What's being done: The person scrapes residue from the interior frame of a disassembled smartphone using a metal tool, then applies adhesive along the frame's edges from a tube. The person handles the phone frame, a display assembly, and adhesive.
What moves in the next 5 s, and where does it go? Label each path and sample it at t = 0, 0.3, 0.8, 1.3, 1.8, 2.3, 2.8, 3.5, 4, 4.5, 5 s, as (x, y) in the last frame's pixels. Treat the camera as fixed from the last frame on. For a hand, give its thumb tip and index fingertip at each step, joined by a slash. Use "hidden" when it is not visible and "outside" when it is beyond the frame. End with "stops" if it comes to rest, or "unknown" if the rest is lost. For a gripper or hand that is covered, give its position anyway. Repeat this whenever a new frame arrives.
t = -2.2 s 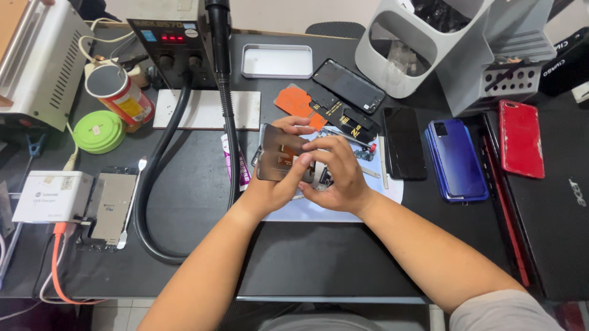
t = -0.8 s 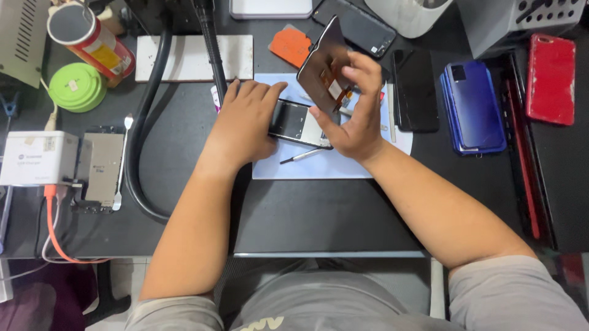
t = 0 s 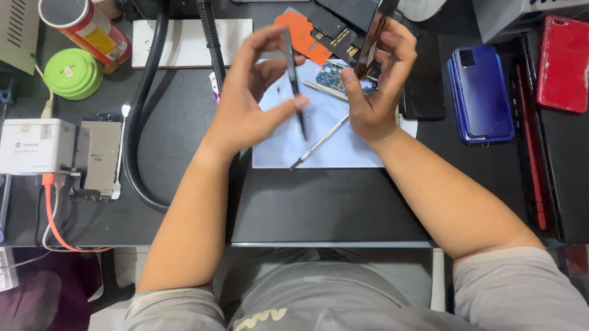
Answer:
display assembly with orange flex cable: (373, 37) (307, 56) (275, 82) (282, 91) (278, 92) (303, 121) stops
black phone frame: (294, 83) (207, 52) (165, 54) (194, 57) (191, 56) (182, 57) (176, 59) (254, 76) (279, 93) (281, 92) (266, 89)
white and purple adhesive tube: (214, 86) (214, 86) (214, 86) (214, 86) (214, 86) (214, 86) (249, 99) (354, 51) (329, 83) (327, 91) (338, 77)
left hand: (305, 107)/(279, 36) (155, 39)/(209, 14) (96, 45)/(155, 20) (122, 41)/(187, 18) (123, 42)/(182, 15) (115, 47)/(163, 4) (108, 50)/(151, 8) (227, 60)/(273, 32) (265, 79)/(303, 52) (266, 82)/(305, 54) (217, 45)/(294, 49)
right hand: (344, 72)/(382, 38) (309, 104)/(325, 60) (287, 120)/(291, 84) (294, 122)/(296, 92) (296, 120)/(297, 93) (248, 133)/(255, 111) (242, 106)/(251, 93) (382, 66)/(382, 56) (345, 102)/(352, 85) (325, 105)/(335, 92) (343, 89)/(338, 70)

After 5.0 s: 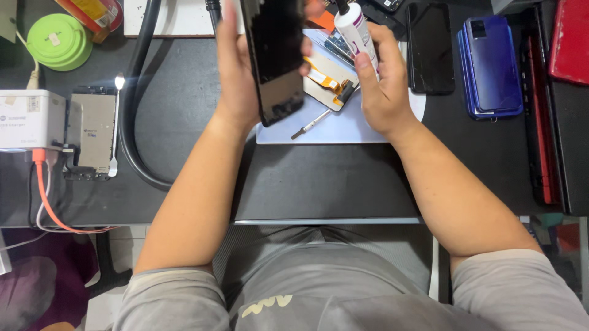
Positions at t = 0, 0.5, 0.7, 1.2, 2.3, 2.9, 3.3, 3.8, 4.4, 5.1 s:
black phone frame: (274, 53) (265, 74) (278, 84) (281, 83) (263, 77) (293, 105) (276, 83) (274, 77) (274, 72) (312, 90)
white and purple adhesive tube: (357, 39) (342, 59) (334, 62) (335, 53) (367, 51) (366, 84) (376, 49) (364, 57) stops
small black tube cap: (341, 6) (316, 29) (313, 34) (307, 24) hidden (329, 80) (334, 78) (340, 75) (347, 72) hidden
left hand: outside/(306, 7) (289, 41)/(310, 22) (303, 42)/(330, 30) (303, 33)/(324, 27) (279, 15)/(281, 43) (330, 65)/(315, 86) (264, 25)/(300, 57) outside/(289, 32) (220, 7)/(298, 17) (269, 40)/(332, 34)
right hand: (358, 56)/(353, 34) (343, 71)/(336, 52) (342, 74)/(330, 68) (347, 71)/(339, 36) (356, 58)/(369, 41) (332, 78)/(353, 66) (355, 57)/(371, 43) (350, 67)/(364, 50) (359, 76)/(370, 50) (353, 83)/(376, 50)

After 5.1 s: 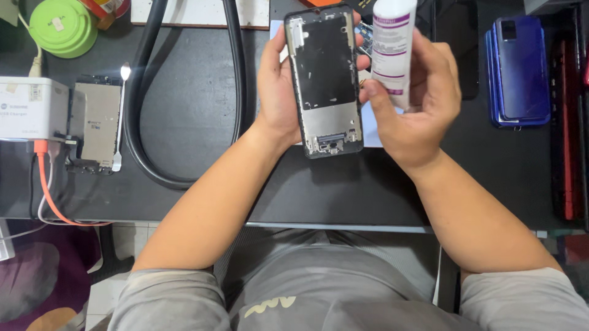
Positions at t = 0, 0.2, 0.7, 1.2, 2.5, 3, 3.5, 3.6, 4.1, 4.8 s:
black phone frame: (324, 82) (325, 85) (328, 83) (330, 83) (332, 86) stops
white and purple adhesive tube: (393, 51) (378, 57) (364, 63) (368, 74) (371, 79) (371, 78) (369, 79) stops
left hand: (280, 23)/(352, 19) (282, 23)/(356, 34) (285, 25)/(356, 26) (282, 29)/(358, 27) (284, 38)/(359, 44) (284, 39)/(355, 39) (285, 39)/(354, 39) (286, 41)/(354, 37) (287, 42)/(352, 46) (285, 44)/(351, 46)
right hand: (371, 77)/(402, 42) (372, 82)/(393, 53) (362, 86)/(384, 58) (368, 92)/(392, 69) (371, 96)/(394, 74) (371, 95)/(393, 74) (369, 97)/(393, 74) (369, 96)/(392, 74) (368, 97)/(393, 75) (366, 101)/(391, 78)

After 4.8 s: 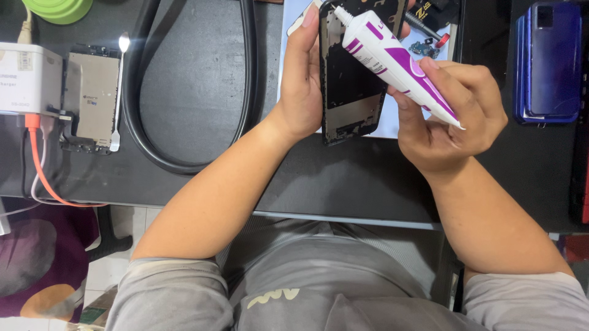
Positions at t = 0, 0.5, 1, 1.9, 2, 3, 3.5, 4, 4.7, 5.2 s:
white and purple adhesive tube: (396, 64) (395, 67) (394, 67) (390, 71) (390, 71) (386, 77) (384, 79) (382, 80) (378, 84) (373, 87)
left hand: (305, 13)/(382, 20) (307, 14)/(379, 22) (308, 16)/(382, 28) (308, 15)/(385, 28) (308, 15)/(384, 28) (304, 15)/(386, 32) (300, 10)/(382, 25) (299, 12)/(382, 23) (294, 10)/(379, 22) (287, 8)/(376, 29)
right hand: (390, 86)/(425, 61) (390, 88)/(423, 62) (390, 87)/(423, 63) (387, 92)/(418, 66) (387, 94)/(419, 66) (387, 94)/(412, 70) (387, 97)/(410, 75) (384, 100)/(408, 77) (379, 98)/(404, 80) (375, 102)/(400, 85)

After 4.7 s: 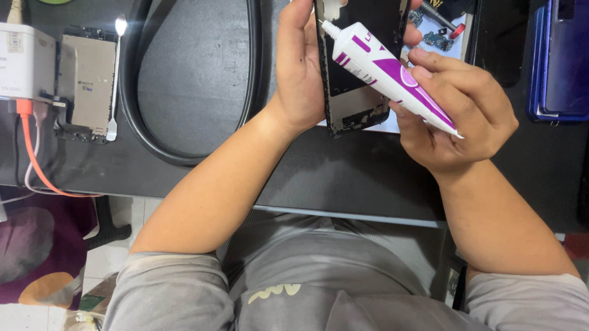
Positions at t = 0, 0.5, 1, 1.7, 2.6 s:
black phone frame: (359, 53) (355, 52) (350, 52) (344, 51) (338, 49)
white and purple adhesive tube: (388, 75) (383, 80) (373, 86) (353, 103) (352, 107)
left hand: outside/(392, 9) outside/(388, 17) outside/(382, 15) outside/(371, 12) outside/(348, 11)
right hand: (389, 91)/(416, 72) (384, 95)/(411, 77) (373, 93)/(398, 83) (357, 108)/(373, 100) (356, 113)/(375, 103)

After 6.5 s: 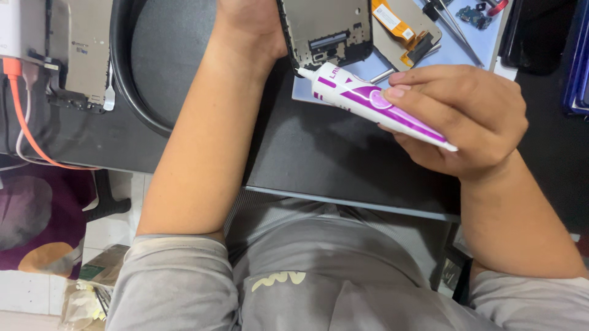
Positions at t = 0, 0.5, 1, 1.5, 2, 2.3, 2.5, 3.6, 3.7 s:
black phone frame: hidden hidden (353, 46) (367, 48) (370, 49) (368, 49) (365, 48) outside outside
white and purple adhesive tube: (375, 103) (502, 35) (498, 28) (445, 92) (436, 96) (431, 96) (421, 95) (404, 25) (405, 24)
right hand: (376, 107)/(395, 88) (496, 68)/(531, 17) (559, 69)/(527, 33) (458, 107)/(464, 63) (447, 106)/(444, 73) (438, 104)/(437, 72) (421, 101)/(423, 70) (416, 30)/(416, 7) (414, 30)/(415, 6)

